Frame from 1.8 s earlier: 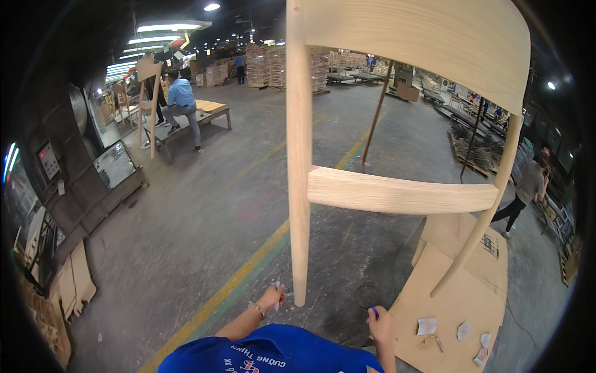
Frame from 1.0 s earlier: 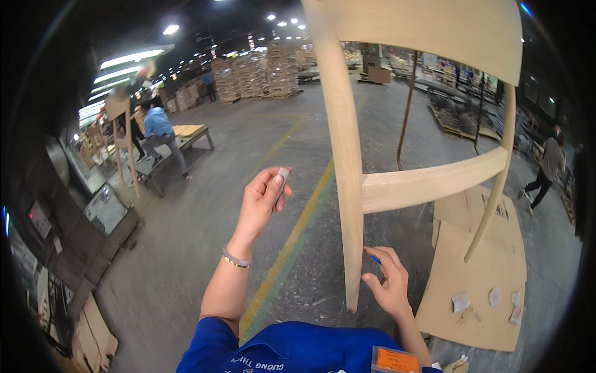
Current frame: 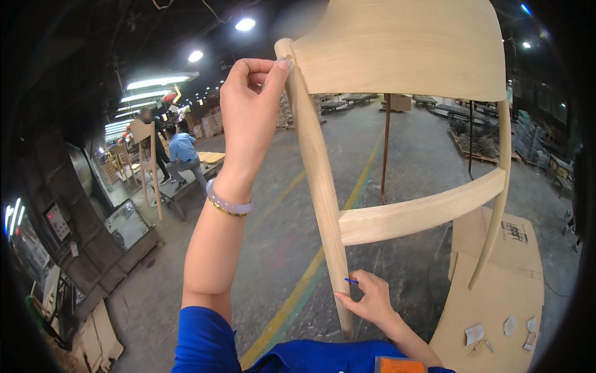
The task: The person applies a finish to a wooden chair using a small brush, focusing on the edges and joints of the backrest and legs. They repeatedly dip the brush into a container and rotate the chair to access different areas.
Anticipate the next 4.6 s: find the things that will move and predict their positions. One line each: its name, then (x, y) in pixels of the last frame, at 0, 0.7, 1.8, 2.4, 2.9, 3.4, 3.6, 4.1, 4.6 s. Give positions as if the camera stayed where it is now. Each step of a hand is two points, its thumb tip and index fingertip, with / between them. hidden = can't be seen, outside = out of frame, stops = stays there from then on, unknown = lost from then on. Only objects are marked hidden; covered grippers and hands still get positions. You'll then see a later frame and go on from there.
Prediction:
small blue paintbrush: (352, 281) (356, 280) (363, 274) (366, 270) (366, 267) (354, 273) (351, 276) (358, 303) (404, 330)
small folded sandpaper piece: (285, 63) (286, 69) (285, 63) (285, 68) (289, 110) hidden hidden hidden hidden
light wooden chair back frame: (405, 63) (404, 68) (397, 68) (391, 60) (382, 58) (362, 58) (302, 47) stops
left hand: (284, 63)/(276, 71) (288, 66)/(279, 73) (291, 66)/(280, 71) (293, 69)/(281, 75) (296, 106)/(287, 113) (299, 320)/(297, 325) (290, 367)/(287, 371) (296, 369)/(294, 372) (279, 354)/(277, 358)
right hand: (335, 295)/(348, 282) (340, 292)/(352, 280) (348, 286)/(359, 274) (352, 283)/(361, 270) (351, 281)/(360, 268) (340, 284)/(346, 271) (341, 282)/(344, 274) (355, 305)/(358, 306) (402, 333)/(406, 336)

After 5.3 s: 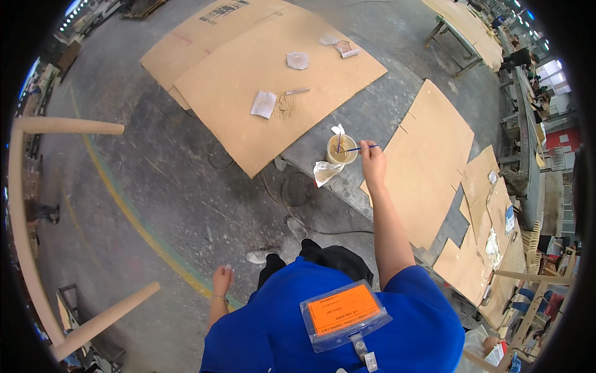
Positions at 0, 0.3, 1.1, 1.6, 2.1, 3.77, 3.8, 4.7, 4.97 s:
small blue paintbrush: (359, 148) (347, 151) (344, 173) (340, 172) (291, 179) hidden hidden (341, 327) (382, 342)
small folded sandpaper piece: (228, 269) (245, 263) hidden hidden hidden hidden hidden hidden hidden
left hand: (229, 268)/(230, 271) (247, 265)/(244, 267) (248, 276)/(247, 277) (254, 282)/(251, 283) (250, 274)/(247, 275) (218, 244)/(215, 242) (218, 242)/(215, 240) (260, 246)/(259, 242) (299, 249)/(298, 244)
right hand: (363, 142)/(361, 144) (346, 148)/(348, 150) (356, 172)/(353, 174) (351, 171)/(348, 173) (309, 175)/(301, 175) (300, 224)/(300, 218) (302, 226)/(303, 220) (340, 335)/(344, 329) (377, 343)/(383, 342)

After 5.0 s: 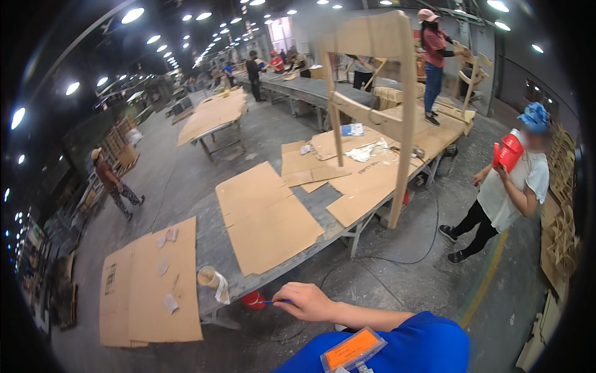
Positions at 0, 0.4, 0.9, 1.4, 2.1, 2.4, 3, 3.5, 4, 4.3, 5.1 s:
small blue paintbrush: (277, 301) (361, 235) (432, 187) (403, 164) (377, 34) (365, 24) (353, 23) (340, 23) (335, 23) (332, 23) (323, 26)
small folded sandpaper piece: hidden hidden (337, 233) (346, 147) (335, 158) (326, 171) (318, 177) (309, 177) (306, 179) (305, 181) (296, 187)
light wooden chair back frame: (368, 42) (368, 42) (368, 42) (368, 42) (341, 36) (334, 34) (324, 38) (317, 40) (312, 40) (309, 40) (299, 44)
left hand: (270, 340)/(269, 339) (301, 308)/(300, 307) (346, 230)/(349, 229) (358, 136)/(351, 128) (351, 144)/(326, 130) (346, 154)/(311, 142) (338, 159)/(302, 149) (331, 160)/(297, 150) (328, 160)/(294, 153) (327, 162)/(293, 155) (317, 168)/(285, 161)
right hand: (276, 305)/(276, 300) (376, 228)/(368, 231) (452, 177)/(444, 181) (401, 146)/(400, 154) (403, 47)/(396, 41) (391, 33)/(385, 29) (379, 26)/(374, 24) (368, 25)/(363, 23) (361, 25)/(358, 24) (359, 24)/(355, 23) (349, 25)/(344, 25)

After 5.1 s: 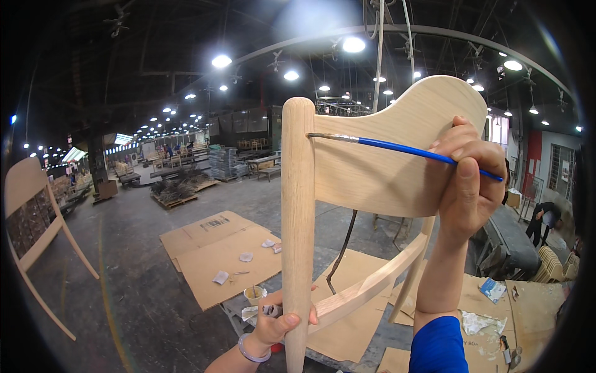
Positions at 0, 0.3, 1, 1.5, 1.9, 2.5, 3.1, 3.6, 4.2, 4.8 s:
small blue paintbrush: (407, 149) (400, 152) (390, 150) (383, 150) (373, 150) (362, 150) (349, 151) (334, 147) (327, 146) (308, 148)
small folded sandpaper piece: (271, 311) (269, 310) (264, 310) (260, 310) (257, 311) (254, 308) (247, 305) (240, 305) (234, 304) (227, 302)
light wooden chair back frame: (391, 168) (385, 168) (376, 168) (370, 168) (363, 167) (355, 166) (344, 165) (332, 164) (324, 164) (312, 163)
left hand: (294, 317)/(311, 287) (292, 317)/(308, 285) (286, 317)/(302, 286) (281, 317)/(299, 290) (278, 317)/(296, 293) (273, 313)/(289, 285) (267, 309)/(283, 288) (258, 308)/(275, 290) (253, 307)/(270, 289) (245, 304)/(263, 284)
right hand: (460, 159)/(455, 156) (455, 160)/(452, 156) (441, 155)/(439, 152) (436, 156)/(434, 152) (425, 155)/(421, 151) (412, 153)/(409, 149) (396, 153)/(395, 150) (381, 148)/(378, 146) (373, 146)/(371, 143) (355, 145)/(352, 145)

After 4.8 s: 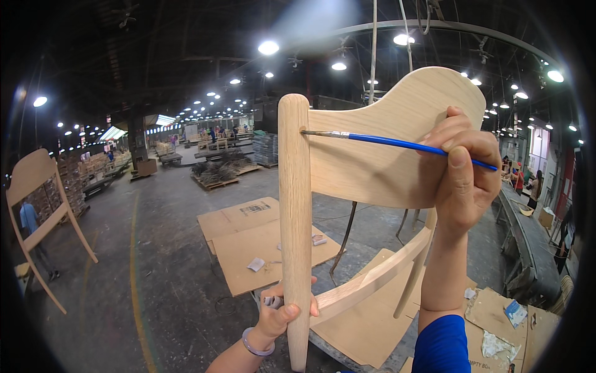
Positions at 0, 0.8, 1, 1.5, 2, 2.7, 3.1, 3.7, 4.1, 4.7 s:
small blue paintbrush: (400, 143) (384, 138) (379, 139) (366, 139) (354, 138) (455, 216) (435, 324) (392, 239) (265, 127) (264, 124)
small folded sandpaper piece: (272, 301) (263, 296) (262, 293) (258, 289) (252, 287) (226, 239) (300, 234) (301, 250) (294, 265) (296, 262)
light wooden chair back frame: (386, 159) (375, 157) (372, 156) (365, 156) (358, 155) (340, 143) (332, 139) (328, 138) (317, 137) (312, 141)
left hand: (294, 307)/(312, 284) (284, 300)/(298, 274) (282, 298)/(297, 272) (276, 292)/(292, 269) (269, 291)/(290, 272) (237, 229)/(240, 222) (302, 228)/(308, 210) (292, 248)/(300, 230) (285, 258)/(289, 239) (286, 254)/(286, 236)
right hand: (452, 148)/(447, 146) (431, 142)/(428, 139) (424, 141)/(422, 139) (412, 140)/(410, 139) (401, 138)/(399, 135) (486, 234)/(479, 227) (452, 329)/(445, 328) (416, 257)/(415, 244) (283, 132)/(278, 122) (283, 122)/(278, 116)

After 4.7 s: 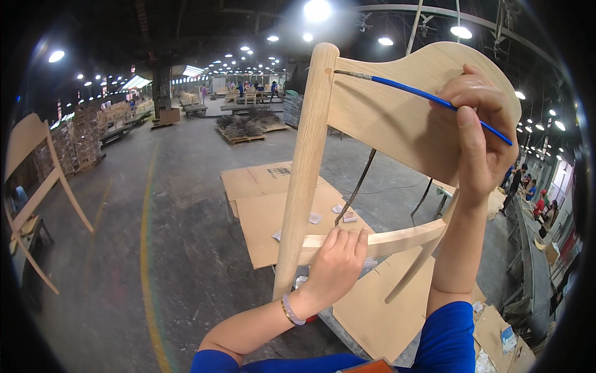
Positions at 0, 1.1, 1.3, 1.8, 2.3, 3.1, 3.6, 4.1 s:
small blue paintbrush: (426, 95) (402, 95) (397, 92) (382, 86) (456, 75) (447, 86) (492, 133) (446, 231)
small folded sandpaper piece: (369, 263) (369, 254) (366, 253) (359, 247) (345, 237) (248, 86) (236, 87) (360, 207)
light wooden chair back frame: (410, 121) (401, 116) (399, 114) (390, 111) (384, 108) (373, 107) (380, 108) (375, 102)
left hand: (357, 252)/(362, 230) (358, 244)/(363, 224) (356, 242)/(360, 222) (347, 238)/(354, 217) (338, 230)/(344, 212) (276, 73)/(266, 76) (251, 70)/(255, 77) (364, 193)/(362, 185)
right hand: (459, 106)/(453, 94) (424, 100)/(422, 91) (420, 97)/(417, 90) (405, 90)/(402, 81) (480, 119)/(476, 92) (449, 114)/(447, 88) (487, 177)/(490, 152) (448, 244)/(448, 235)

